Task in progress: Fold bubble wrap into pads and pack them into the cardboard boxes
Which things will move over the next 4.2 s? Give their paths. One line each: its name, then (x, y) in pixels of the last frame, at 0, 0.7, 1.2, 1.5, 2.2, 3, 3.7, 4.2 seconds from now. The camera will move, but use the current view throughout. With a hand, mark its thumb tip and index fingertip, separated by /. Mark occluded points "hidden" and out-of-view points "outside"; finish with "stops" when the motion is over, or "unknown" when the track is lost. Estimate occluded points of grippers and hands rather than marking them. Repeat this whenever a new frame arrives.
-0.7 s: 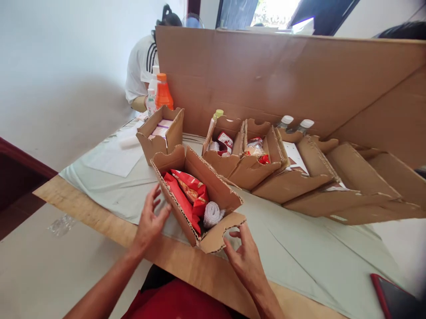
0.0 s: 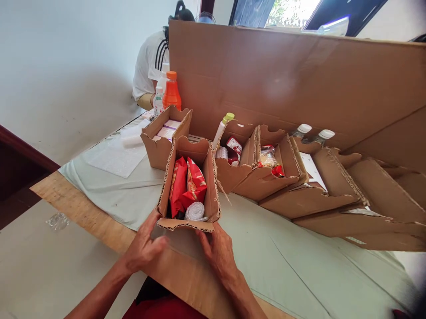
cardboard box with red snack bags: (190, 189) (197, 148) stops
cardboard box with purple-white packs: (166, 136) (166, 136) (168, 139) (160, 170) (164, 201) (261, 212) (273, 221) (274, 220)
left hand: (169, 225)/(169, 216) (181, 171)/(179, 175) (156, 147)/(156, 151) (170, 188)/(169, 198) (128, 181)/(141, 174) (215, 213)/(218, 205) (225, 229)/(228, 211) (226, 239)/(224, 209)
right hand: (200, 227)/(198, 215) (210, 214)/(204, 210) (210, 213)/(203, 211) (209, 212)/(203, 211) (182, 264)/(207, 228) (277, 250)/(279, 241) (285, 253)/(285, 252) (284, 250)/(286, 249)

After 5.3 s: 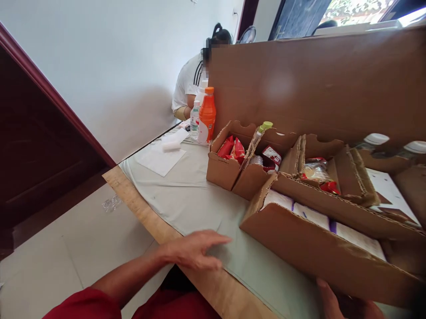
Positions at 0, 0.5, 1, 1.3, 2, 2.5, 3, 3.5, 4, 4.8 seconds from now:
long bubble wrap strip: (170, 145) (174, 142) (186, 188) (211, 228) (227, 248) (259, 270) (258, 276) (248, 275) (217, 250) (218, 227)
left hand: (219, 260)/(229, 233) (171, 149)/(169, 140) (184, 200)/(186, 188) outside/(259, 304) outside (255, 273)/(258, 273) (239, 240)/(237, 238) (206, 227)/(206, 226) (218, 205)/(223, 187) (201, 242)/(206, 231)

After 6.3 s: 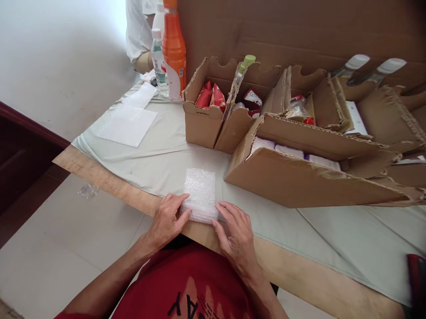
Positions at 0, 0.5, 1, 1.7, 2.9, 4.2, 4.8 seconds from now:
long bubble wrap strip: (200, 196) (201, 203) (204, 198) (228, 231) (271, 234) (238, 221) (221, 208)
left hand: (187, 208)/(190, 196) (185, 214)/(192, 200) (183, 207)/(178, 191) (220, 233)/(219, 204) (226, 214)/(230, 215) (240, 215)/(242, 208) (203, 195)/(205, 182)
right hand: (216, 220)/(213, 208) (214, 222)/(212, 208) (216, 208)/(212, 199) (242, 242)/(238, 233) (331, 251)/(326, 247) (275, 240)/(266, 222) (240, 219)/(235, 212)

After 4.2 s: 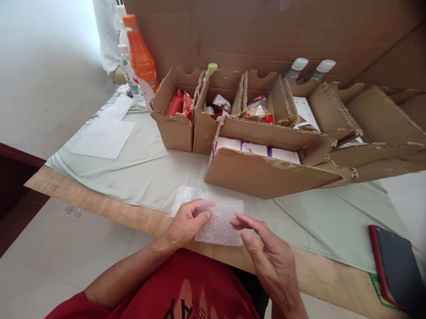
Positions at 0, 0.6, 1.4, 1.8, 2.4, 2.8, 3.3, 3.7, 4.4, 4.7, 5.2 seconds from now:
cardboard box with purple-white packs: (266, 161) (266, 161) (266, 161) (266, 161) (266, 161) (266, 161) (266, 161) (266, 161) (262, 217) (314, 180) (95, 171)
long bubble wrap strip: (213, 218) (202, 210) (206, 211) (221, 211) (260, 155) (251, 160) (250, 157) (117, 163) stops
left hand: (213, 212)/(217, 206) (183, 198)/(185, 185) (177, 201)/(177, 202) (186, 196)/(189, 183) (231, 142)/(232, 148) (233, 145)/(231, 147) (247, 141)/(243, 151) (206, 170)/(201, 152) (216, 221)/(196, 177) (243, 195)/(215, 142) (114, 203)/(90, 189)
right hand: (241, 231)/(234, 216) (218, 216)/(214, 210) (224, 211)/(228, 214) (265, 221)/(265, 217) (303, 156)/(318, 158) (301, 157)/(299, 161) (289, 149)/(281, 160) (325, 194)/(335, 171) (290, 243)/(303, 219) (324, 200)/(329, 178) (156, 165)/(166, 137)

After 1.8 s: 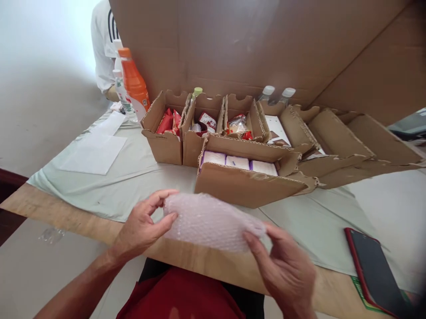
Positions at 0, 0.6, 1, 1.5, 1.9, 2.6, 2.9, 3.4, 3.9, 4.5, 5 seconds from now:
cardboard box with purple-white packs: (246, 174) (246, 174) (246, 174) (246, 174) (246, 174) (245, 225) (281, 190) (97, 188) (97, 179) (139, 119) (136, 120)
long bubble wrap strip: (212, 222) (245, 166) (237, 170) (236, 168) (139, 118) stops
left hand: (174, 210)/(177, 196) (215, 156)/(216, 162) (217, 159)/(215, 161) (228, 156)/(226, 164) (194, 183)/(188, 166) (204, 233)/(184, 190) (225, 205)/(199, 158) (101, 220)/(77, 207) unknown
right hand: (247, 229)/(247, 226) (276, 168)/(287, 169) (275, 168)/(274, 172) (263, 162)/(259, 172) (297, 201)/(303, 180) (273, 250)/(282, 225) (293, 206)/(297, 187) (146, 180)/(155, 153) (148, 189)/(147, 163) (155, 191)/(149, 181) (151, 195)/(148, 187)

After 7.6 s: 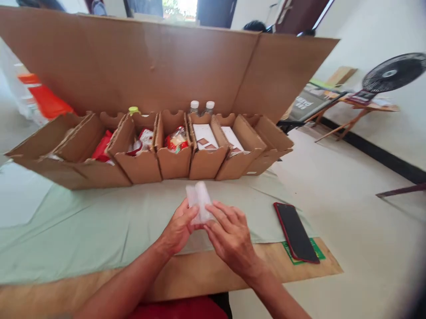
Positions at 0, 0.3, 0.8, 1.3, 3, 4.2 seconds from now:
short bubble wrap sheet: (199, 203) (188, 211) (185, 240) (184, 220) (176, 218) (160, 229)
short bubble wrap sheet: (236, 152) (236, 152) (236, 152) (236, 152) hidden (162, 196)
left hand: (197, 204)/(203, 197) (186, 216)/(192, 213) (167, 258)/(176, 254) (168, 222)/(169, 222) (144, 218)/(146, 207) (136, 225)/(139, 208)
right hand: (213, 224)/(208, 226) (198, 226)/(202, 214) (202, 225)/(202, 207) (237, 214)/(239, 204) unknown

